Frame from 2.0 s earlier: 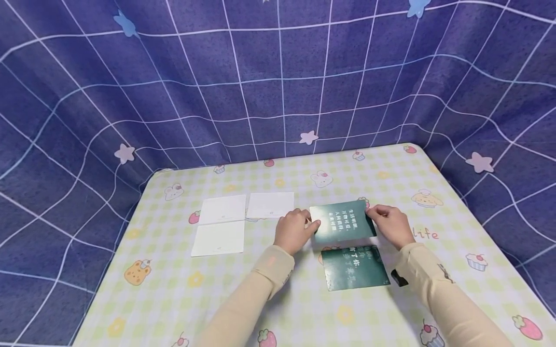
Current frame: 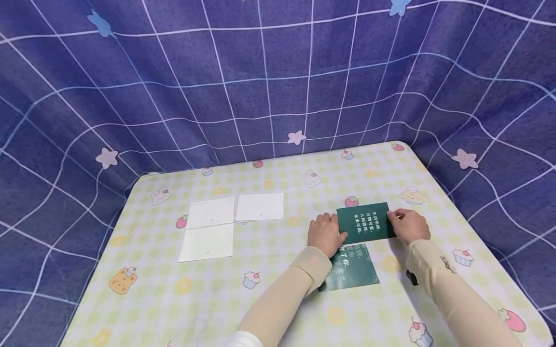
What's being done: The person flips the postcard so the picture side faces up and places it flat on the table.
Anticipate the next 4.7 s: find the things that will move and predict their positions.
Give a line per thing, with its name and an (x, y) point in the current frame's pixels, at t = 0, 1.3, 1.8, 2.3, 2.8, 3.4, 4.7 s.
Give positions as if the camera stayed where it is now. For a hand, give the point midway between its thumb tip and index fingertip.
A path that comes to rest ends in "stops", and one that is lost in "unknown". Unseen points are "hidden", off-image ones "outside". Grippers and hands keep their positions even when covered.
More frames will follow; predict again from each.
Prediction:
left hand: (335, 226) (336, 227) (334, 224) (325, 221) (302, 218) (277, 219) (235, 223)
right hand: (384, 216) (379, 221) (376, 217) (361, 212) (338, 211) (310, 212) (264, 223)

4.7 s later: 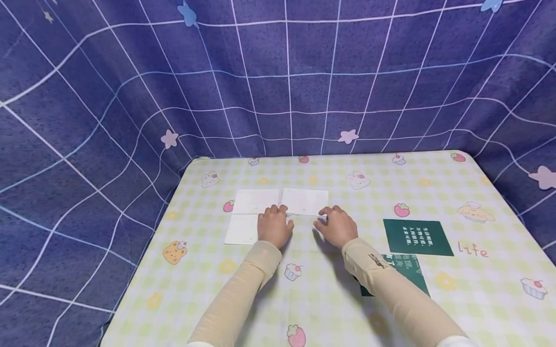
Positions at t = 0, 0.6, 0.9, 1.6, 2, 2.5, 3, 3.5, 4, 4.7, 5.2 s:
blue postcard with white back: (249, 228) (249, 228) (249, 228) (249, 228) (253, 230) (254, 233) (255, 232) (256, 228) (256, 227) (262, 221) (273, 217)
left hand: (283, 214) (259, 215) (248, 218) (233, 220) (232, 223) (237, 227) (235, 228) (232, 234) (232, 235) (235, 229) (245, 223)
right hand: (311, 219) (289, 222) (280, 225) (266, 225) (266, 226) (268, 228) (269, 228) (270, 223) (272, 233) (281, 225) (291, 221)

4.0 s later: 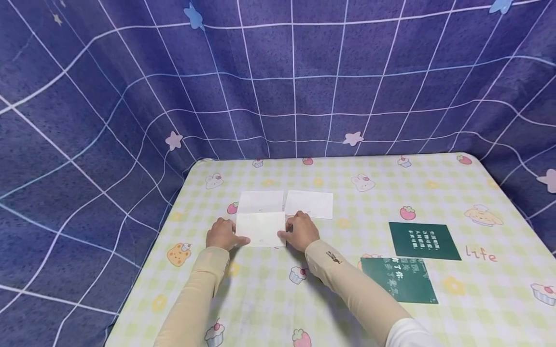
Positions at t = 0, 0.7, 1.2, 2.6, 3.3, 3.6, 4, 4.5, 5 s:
blue postcard with white back: (261, 229) (267, 224) (278, 220) (317, 216) (332, 217) (337, 218) (340, 219) (345, 219) (347, 224)
left hand: (236, 237) (240, 231) (250, 226) (283, 222) (296, 223) (299, 224) (302, 224) (305, 220) (307, 222)
right hand: (277, 235) (286, 228) (296, 224) (333, 221) (348, 221) (353, 222) (356, 222) (366, 219) (361, 220)

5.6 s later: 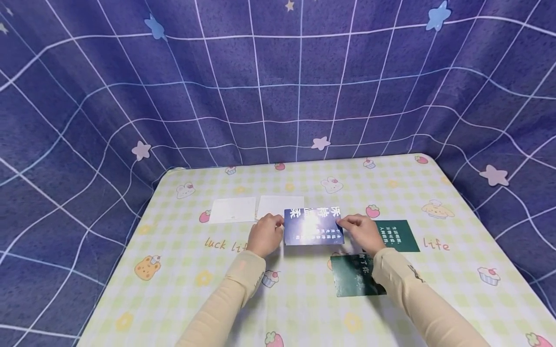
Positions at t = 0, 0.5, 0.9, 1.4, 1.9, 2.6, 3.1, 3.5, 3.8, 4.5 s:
blue postcard with white back: (313, 227) (318, 227) (323, 230) (325, 234) (326, 236) (326, 235) (328, 236) (328, 236) (320, 235) (320, 235)
left hand: (277, 226) (290, 229) (295, 231) (296, 234) (296, 234) (294, 234) (297, 235) (295, 235) (291, 233) (271, 221)
right hand: (331, 223) (337, 224) (342, 229) (343, 233) (343, 234) (342, 234) (344, 234) (343, 232) (338, 228) (316, 219)

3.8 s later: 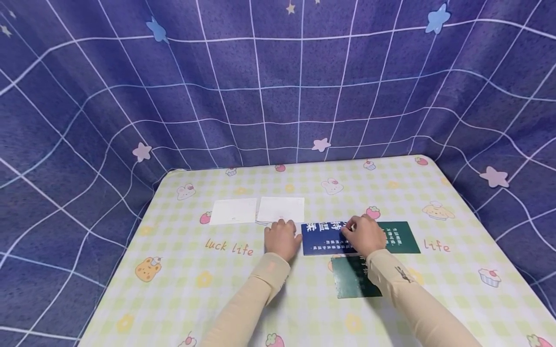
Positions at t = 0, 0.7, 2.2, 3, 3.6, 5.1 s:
left hand: (292, 234) (271, 222) (260, 207) (262, 208) (258, 207) (263, 208)
right hand: (339, 230) (317, 220) (292, 208) (294, 208) (294, 204) (302, 205)

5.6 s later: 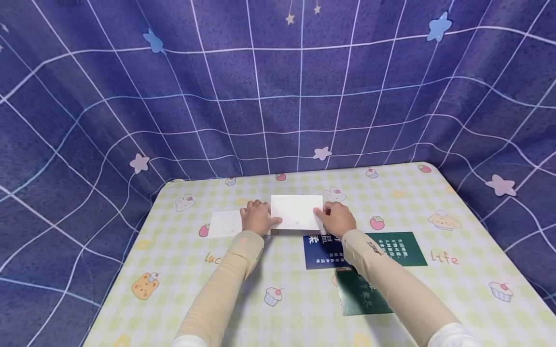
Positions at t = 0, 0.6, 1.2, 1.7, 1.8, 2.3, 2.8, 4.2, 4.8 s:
red postcard with white back: (296, 212) (310, 218) (320, 227) (324, 230) (325, 231) (328, 230) (331, 231) (348, 225) (366, 215)
left hand: (270, 219) (283, 225) (291, 233) (293, 235) (294, 235) (295, 233) (297, 230) (316, 228) (335, 220)
right hand: (313, 215) (328, 220) (338, 229) (343, 234) (345, 233) (355, 232) (346, 229) (364, 223) (383, 216)

